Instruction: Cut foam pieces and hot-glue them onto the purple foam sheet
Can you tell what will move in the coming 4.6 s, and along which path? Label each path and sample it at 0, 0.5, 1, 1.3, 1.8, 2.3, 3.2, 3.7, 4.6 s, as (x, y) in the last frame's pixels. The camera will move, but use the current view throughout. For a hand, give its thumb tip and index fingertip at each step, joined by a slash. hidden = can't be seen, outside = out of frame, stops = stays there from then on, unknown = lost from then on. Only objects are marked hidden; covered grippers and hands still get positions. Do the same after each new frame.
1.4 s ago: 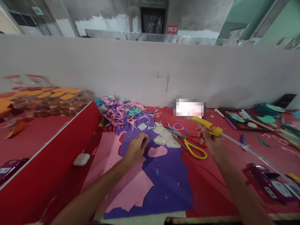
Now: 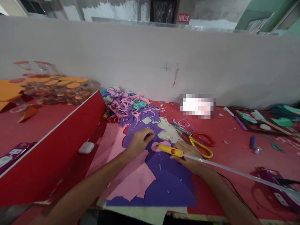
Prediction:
yellow hot glue gun with long glue stick: (172, 151) (172, 150) (171, 150) (172, 150) (172, 151) (172, 152) (183, 145) (197, 137) (187, 145)
small purple foam circle: hidden hidden (153, 138) (154, 140) (155, 145) stops
left hand: (152, 136)/(154, 138) (152, 136)/(153, 138) (154, 138)/(154, 140) (154, 141)/(155, 144) (155, 141)/(155, 143) (150, 149)/(156, 146) (152, 152)/(157, 147) (152, 153)/(157, 147) (141, 132)/(142, 132)
right hand: (171, 154)/(176, 155) (169, 153)/(175, 154) (169, 155)/(175, 155) (169, 155)/(175, 154) (169, 155)/(175, 154) (169, 157)/(174, 154) (180, 148)/(182, 150) (191, 140)/(190, 142) (184, 149)/(187, 150)

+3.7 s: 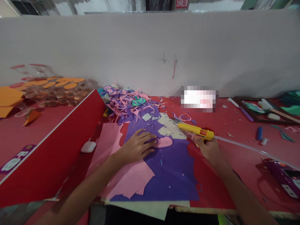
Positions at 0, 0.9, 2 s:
yellow hot glue gun with long glue stick: (198, 131) (188, 140) (184, 140)
left hand: (152, 149)/(157, 143) (141, 129)/(142, 129) (162, 132)/(163, 134)
right hand: (192, 134)/(191, 136) (185, 144)/(188, 145) (182, 144)/(186, 145)

